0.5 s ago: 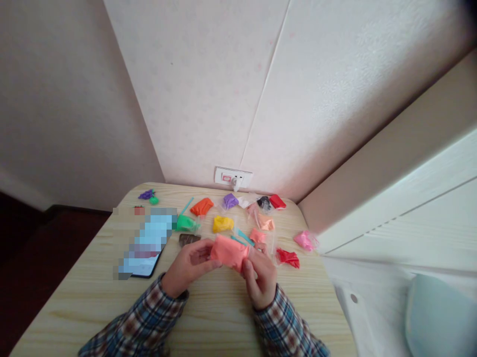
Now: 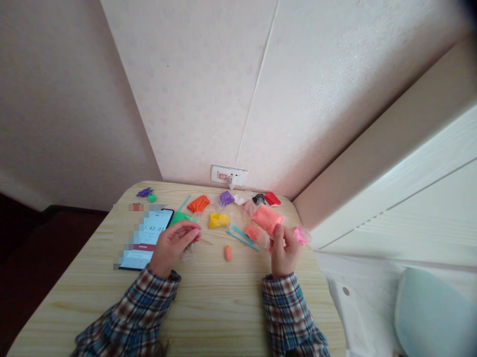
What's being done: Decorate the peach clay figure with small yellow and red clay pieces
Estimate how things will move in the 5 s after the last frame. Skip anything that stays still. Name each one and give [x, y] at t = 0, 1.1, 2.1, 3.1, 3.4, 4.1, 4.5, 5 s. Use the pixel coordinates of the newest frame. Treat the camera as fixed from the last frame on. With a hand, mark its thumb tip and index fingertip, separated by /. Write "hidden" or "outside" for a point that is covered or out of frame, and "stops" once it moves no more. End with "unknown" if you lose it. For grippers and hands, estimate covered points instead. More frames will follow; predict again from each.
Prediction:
large bag of peach clay: [267, 219] [271, 241] stops
crumpled bag of red clay: [271, 245] [271, 245] [284, 262] [200, 249] [199, 248] [199, 257] [186, 276] [167, 291]
left hand: [200, 231]/[199, 231] [192, 225]/[191, 224] [191, 226]/[194, 225] [201, 245]/[211, 240] [199, 235]/[207, 244] [221, 260]/[211, 249] [223, 271]/[220, 241] [225, 274]/[223, 247]
right hand: [279, 227]/[273, 243] [285, 222]/[278, 228] [281, 261]/[278, 250] [227, 260]/[226, 247] [245, 237]/[246, 235] [231, 243]/[227, 250] [214, 252]/[217, 259] [212, 261]/[215, 262]

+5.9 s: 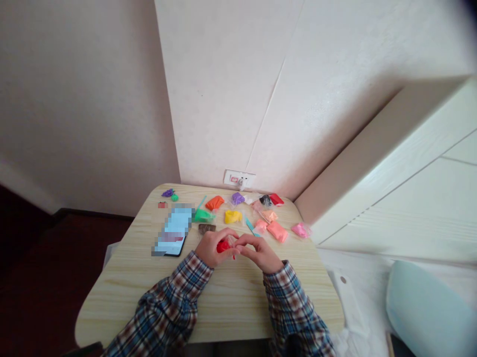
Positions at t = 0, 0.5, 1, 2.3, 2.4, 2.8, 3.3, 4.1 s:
crumpled bag of red clay: [224, 245] [222, 243] [222, 243] [221, 241] [222, 242] [222, 241] [222, 231] [236, 220]
left hand: [240, 249]/[239, 238] [241, 254]/[235, 235] [243, 254]/[234, 231] [240, 251]/[234, 233] [240, 251]/[233, 233] [241, 250]/[233, 234] [231, 233]/[228, 223] [225, 231]/[227, 227]
right hand: [236, 247]/[233, 250] [229, 245]/[232, 251] [231, 244]/[230, 248] [232, 242]/[228, 248] [232, 241]/[228, 247] [233, 241]/[229, 248] [236, 231]/[236, 239] [236, 235]/[231, 236]

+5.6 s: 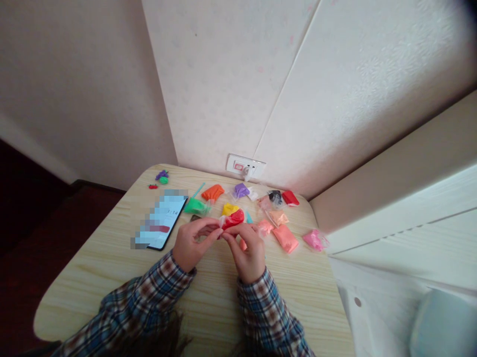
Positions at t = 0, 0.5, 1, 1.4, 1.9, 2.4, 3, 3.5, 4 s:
left hand: [221, 232]/[223, 227] [223, 233]/[229, 230] [226, 236]/[228, 230] [227, 237]/[229, 233] [229, 239]/[231, 236] [225, 234]/[229, 237] [222, 234]/[227, 237] [221, 233]/[227, 235] [218, 236]/[222, 240]
right hand: [223, 233]/[224, 238] [226, 233]/[226, 239] [230, 234]/[225, 239] [230, 233]/[226, 241] [230, 233]/[232, 247] [229, 237]/[230, 251] [225, 236]/[227, 247] [229, 236]/[222, 244] [225, 239]/[222, 248]

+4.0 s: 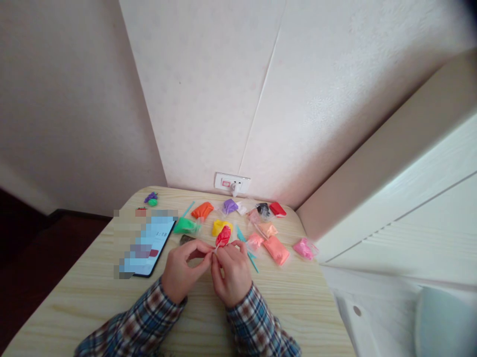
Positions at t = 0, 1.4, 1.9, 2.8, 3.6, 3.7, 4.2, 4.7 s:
crumpled bag of red clay: [223, 237] [214, 230] [221, 228] [221, 229] [226, 238] [235, 250] [244, 255] [220, 238]
left hand: [209, 254]/[213, 258] [208, 247]/[215, 249] [207, 245]/[213, 242] [209, 245]/[211, 248] [211, 263]/[220, 270] [217, 270]/[228, 275] [225, 264]/[235, 270] [216, 251]/[219, 258]
right hand: [216, 257]/[214, 267] [217, 248]/[213, 252] [216, 248]/[208, 251] [215, 248]/[212, 257] [222, 260]/[214, 270] [229, 266]/[219, 278] [231, 266]/[233, 278] [222, 247]/[218, 262]

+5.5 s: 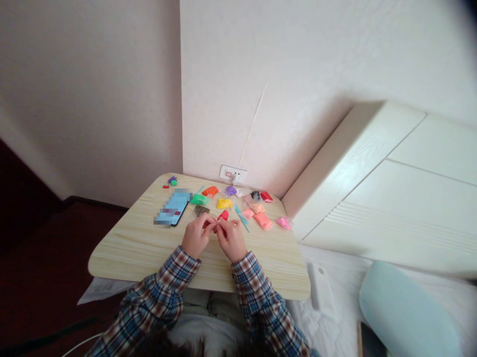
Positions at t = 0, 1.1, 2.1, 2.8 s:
crumpled bag of red clay: [224, 216] [225, 225] [230, 225] [232, 205]
left hand: [213, 223]/[215, 226] [216, 231]/[219, 235] [220, 233]/[223, 235] [224, 213]/[227, 214]
right hand: [218, 227]/[213, 234] [220, 235]/[215, 244] [224, 236]/[219, 244] [226, 215]/[222, 223]

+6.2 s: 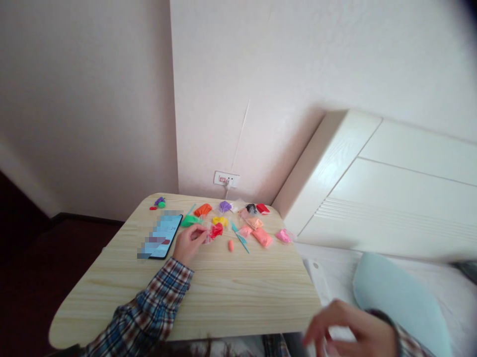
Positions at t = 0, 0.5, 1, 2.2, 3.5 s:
crumpled bag of red clay: [215, 231] [214, 223] [210, 224] [205, 222] [210, 228]
small peach clay figure: [231, 246] hidden hidden [231, 247] [220, 255]
left hand: [210, 232]/[208, 234] [209, 232]/[210, 232] [213, 236]/[216, 237] [199, 228]/[199, 228] [205, 234]/[205, 234]
right hand: [306, 313]/[295, 314] [209, 233]/[210, 239] [213, 239]/[211, 241] [232, 250]/[232, 243] [217, 262]/[215, 250]

